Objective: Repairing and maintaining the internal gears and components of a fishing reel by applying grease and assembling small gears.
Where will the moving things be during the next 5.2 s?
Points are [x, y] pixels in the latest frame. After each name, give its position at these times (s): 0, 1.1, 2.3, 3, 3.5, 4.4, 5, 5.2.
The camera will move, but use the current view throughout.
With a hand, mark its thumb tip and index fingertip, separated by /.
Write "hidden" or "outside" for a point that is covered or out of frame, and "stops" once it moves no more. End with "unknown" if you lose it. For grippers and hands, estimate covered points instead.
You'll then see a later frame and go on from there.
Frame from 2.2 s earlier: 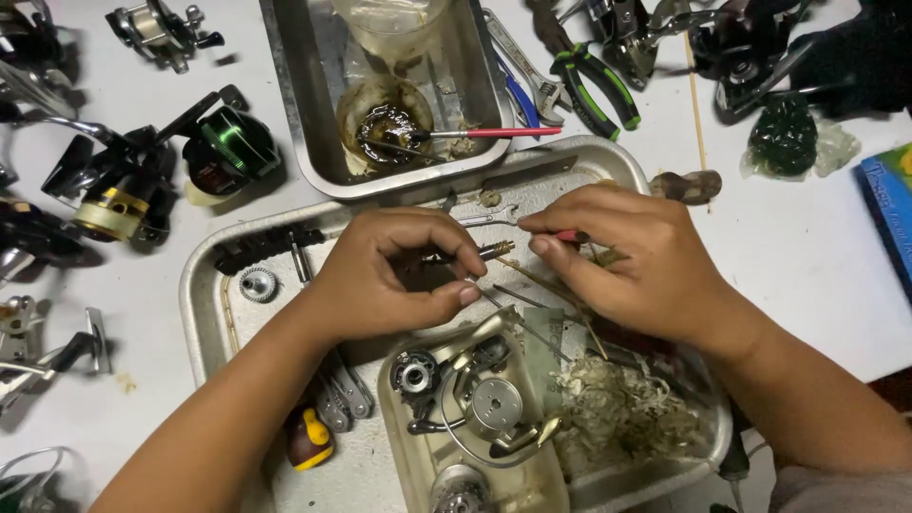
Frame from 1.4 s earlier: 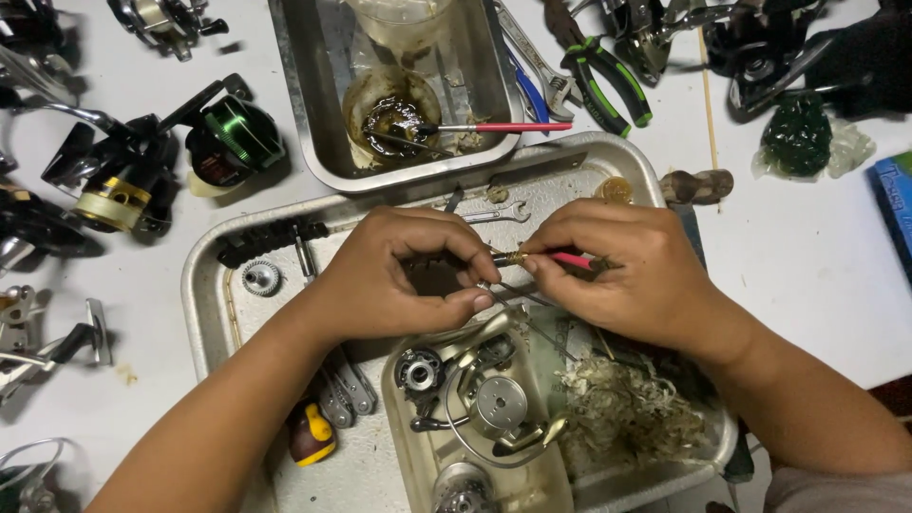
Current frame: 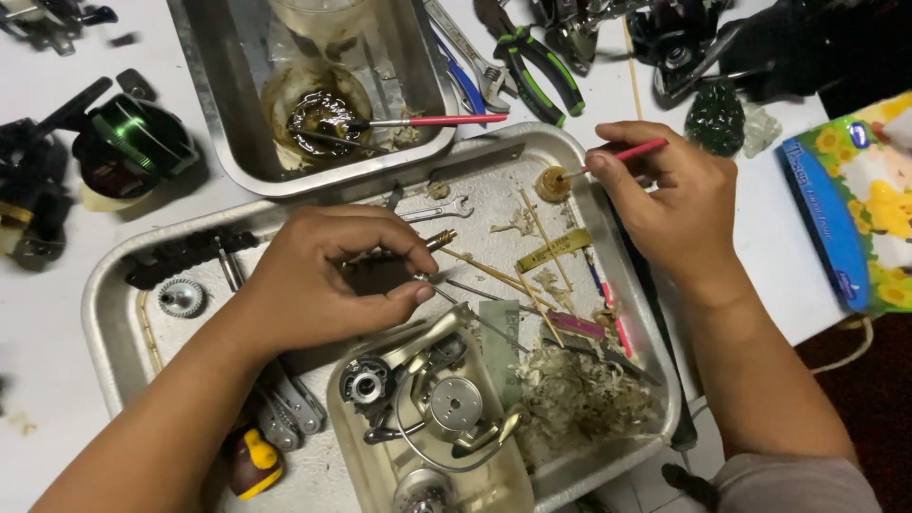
pink-handled grease brush: [621, 155] [644, 163] [552, 271] [545, 293] [540, 292] [563, 258] [524, 221] [514, 239]
left hand: [430, 294]/[431, 275] [434, 291]/[432, 273] [431, 288]/[429, 269] [427, 282]/[422, 264] [428, 283]/[422, 262] [426, 279]/[424, 262] [402, 261]/[405, 249] [404, 268]/[409, 252]
right hand: [592, 155]/[602, 135] [640, 146]/[642, 128] [529, 273]/[529, 252] [542, 304]/[531, 292] [536, 326]/[519, 292] [539, 263]/[546, 241] [483, 232]/[469, 209] [460, 246]/[452, 231]

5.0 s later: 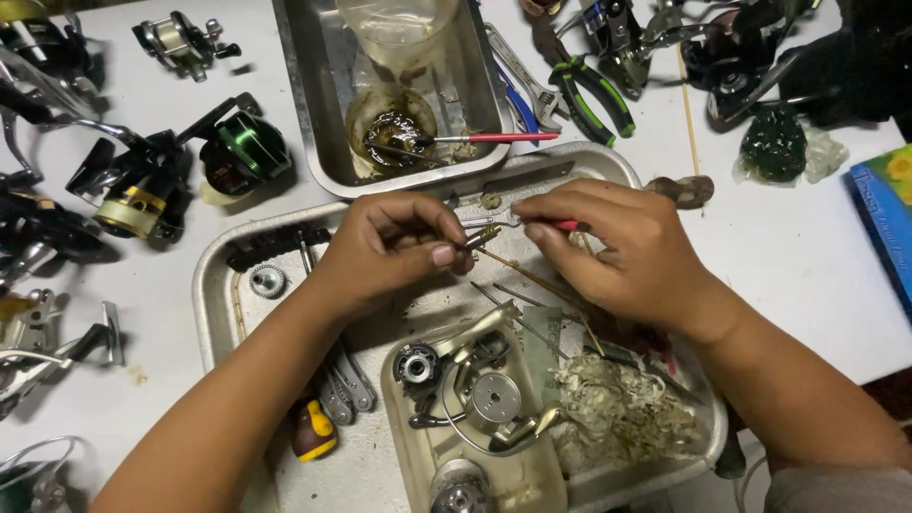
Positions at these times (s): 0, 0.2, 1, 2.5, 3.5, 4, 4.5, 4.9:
pink-handled grease brush: [569, 225] [558, 241] [564, 257] [622, 207] [650, 272] [644, 269] [618, 258] [610, 274]
brass pinion gear shaft: [480, 237] [481, 245] [493, 255] [477, 227] [471, 212] [470, 210] [470, 211] [477, 219]
left hand: [457, 256]/[459, 246] [458, 262]/[463, 249] [458, 257]/[470, 244] [450, 254]/[449, 238] [439, 246]/[438, 230] [438, 244]/[438, 230] [441, 245]/[441, 230] [453, 251]/[455, 238]
right hand: [530, 233]/[519, 213] [509, 245]/[503, 232] [506, 253]/[514, 250] [595, 212]/[589, 198] [658, 297]/[641, 280] [646, 297]/[635, 273] [623, 296]/[611, 273] [620, 255]/[609, 245]

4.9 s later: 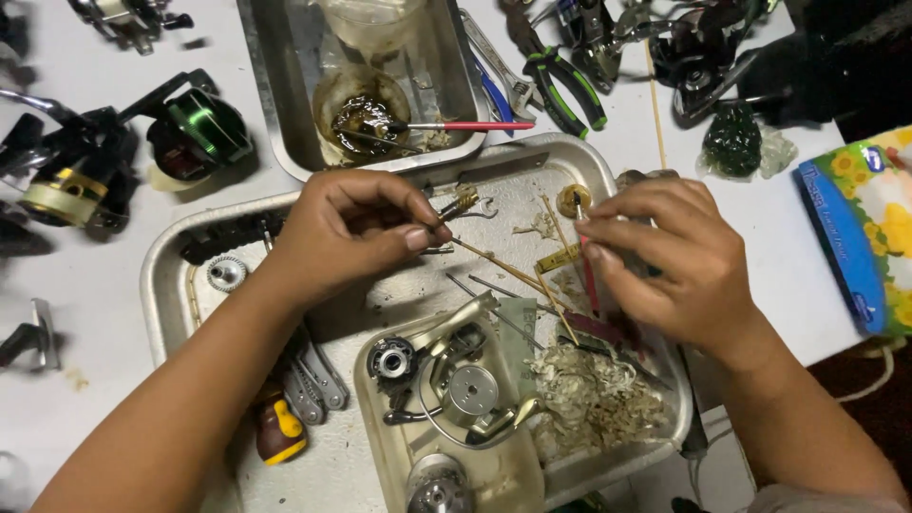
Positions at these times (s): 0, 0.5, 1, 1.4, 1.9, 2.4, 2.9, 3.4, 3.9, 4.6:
brass pinion gear shaft: [455, 207] [466, 227] [480, 206] [473, 198] [472, 198] [471, 195] [461, 195] [464, 202] [460, 206] [449, 213]
left hand: [430, 240]/[432, 227] [446, 259]/[448, 242] [436, 219]/[437, 197] [439, 222]/[438, 176] [439, 217]/[440, 183] [440, 210]/[441, 188] [441, 217]/[441, 179] [446, 224]/[445, 184] [451, 226]/[452, 187] [447, 224]/[457, 191]
right hand: [597, 245]/[585, 234] [475, 246]/[474, 215] [491, 214]/[496, 195] [484, 206]/[492, 190] [483, 202]/[489, 189] [482, 199]/[487, 184] [481, 201]/[486, 189] [477, 202]/[483, 191] [472, 205]/[477, 194] [462, 221]/[467, 203]

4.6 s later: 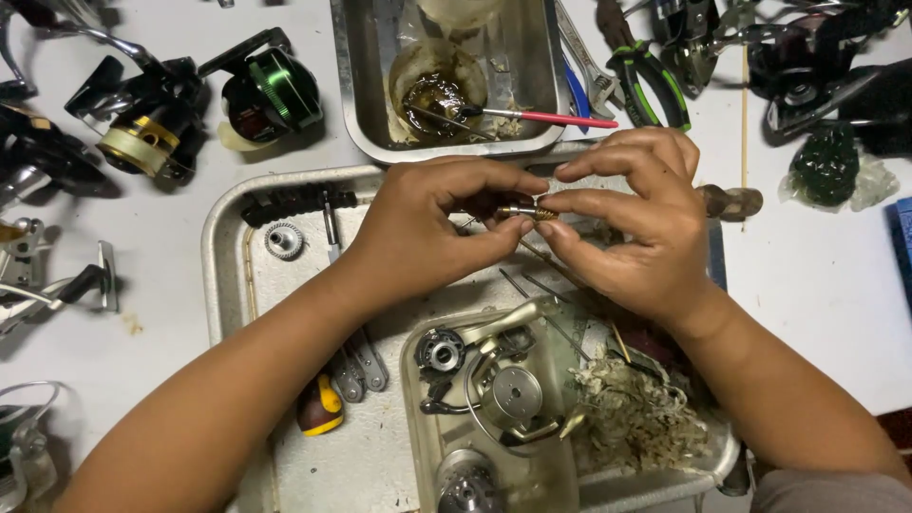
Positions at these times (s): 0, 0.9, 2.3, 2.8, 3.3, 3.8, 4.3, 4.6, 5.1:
pink-handled grease brush: hidden hidden hidden hidden [653, 278] [654, 269] [769, 247] [656, 207] [639, 217]
brass pinion gear shaft: [527, 211] [533, 202] [537, 222] [545, 220] stops
left hand: [525, 222]/[542, 189] [524, 215]/[532, 183] [537, 233]/[540, 211] [535, 235]/[534, 211] [523, 223]/[523, 206] [524, 223]/[521, 209] [527, 227]/[526, 211] [528, 232]/[522, 219] [525, 226]/[520, 221]
right hand: [538, 221]/[546, 202] [543, 223]/[554, 180] [556, 229]/[564, 214] [561, 228]/[571, 210] [639, 277]/[645, 260] [672, 243]/[654, 265] [707, 244]/[723, 235] [601, 219]/[605, 206] [584, 213]/[592, 202]

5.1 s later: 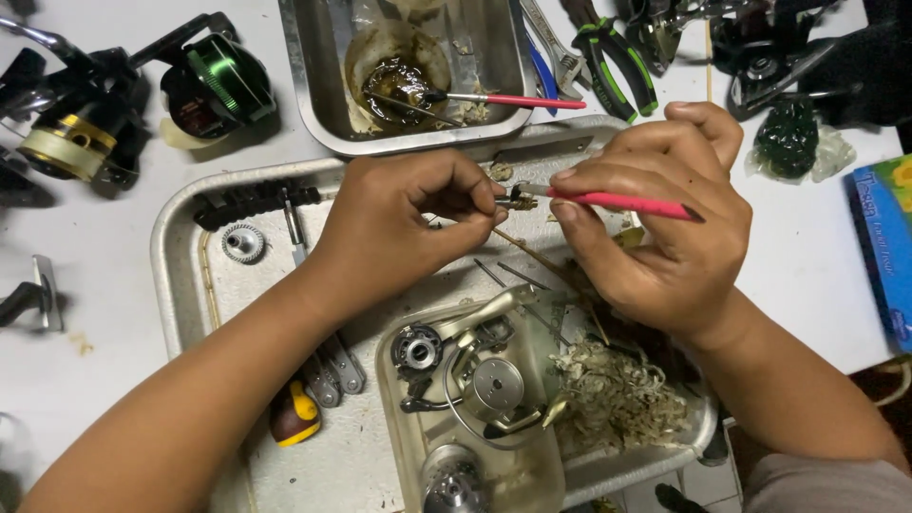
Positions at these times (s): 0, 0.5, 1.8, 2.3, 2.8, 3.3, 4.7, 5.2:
pink-handled grease brush: [610, 201] [560, 286] [557, 288] [574, 287] [578, 277] [562, 285] [670, 262] [635, 262]
brass pinion gear shaft: [514, 202] [513, 194] [508, 189] [507, 188] [508, 189] [510, 190] [503, 176] [502, 179]
left hand: [495, 216]/[490, 211] [497, 207]/[478, 200] [493, 197]/[472, 181] [492, 197]/[470, 179] [494, 203]/[477, 186] [496, 207]/[481, 186] [485, 193]/[474, 169] [488, 195]/[473, 172]
right hand: [554, 199]/[562, 187] [544, 264]/[542, 271] [540, 265]/[541, 282] [552, 275]/[543, 266] [555, 273]/[542, 247] [557, 271]/[537, 267] [665, 237]/[672, 259] [634, 264]/[635, 261]

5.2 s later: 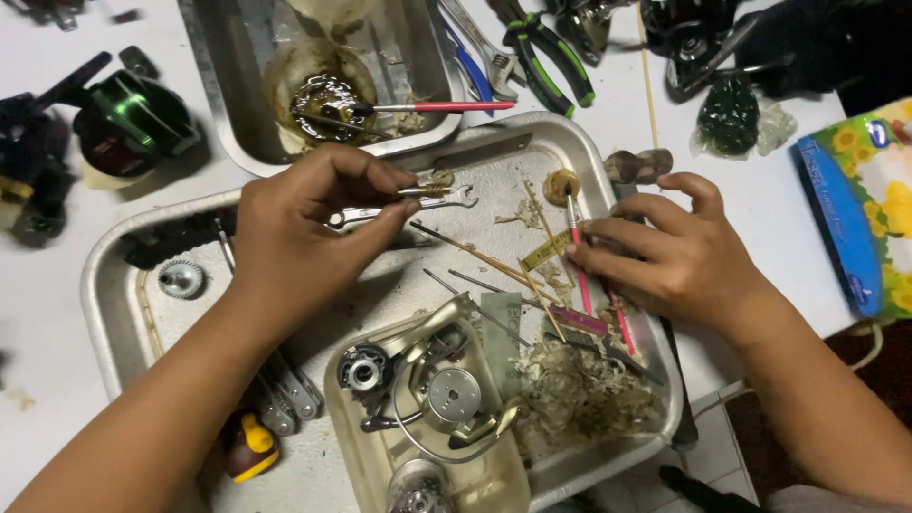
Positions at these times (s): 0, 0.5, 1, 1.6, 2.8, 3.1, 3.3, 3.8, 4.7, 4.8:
brass pinion gear shaft: [423, 191] [429, 204] [427, 211] [431, 213] [434, 218] [439, 226] [439, 223] [437, 228] [454, 215] [456, 211]
left hand: [412, 208]/[391, 187] [418, 221]/[398, 203] [429, 239]/[421, 185] [443, 270]/[428, 170] [429, 240]/[430, 209] [442, 249]/[439, 188] [446, 257]/[439, 183] [442, 255]/[438, 220] [433, 238]/[428, 205] [433, 237]/[425, 203]
right hand: [579, 259]/[580, 256] [450, 209]/[453, 192] [448, 213]/[452, 199] [457, 214]/[458, 199] [459, 215]/[461, 210] [453, 233]/[456, 216] [459, 228]/[458, 217] [454, 230]/[451, 219] [474, 221]/[484, 208] [478, 221]/[489, 208]

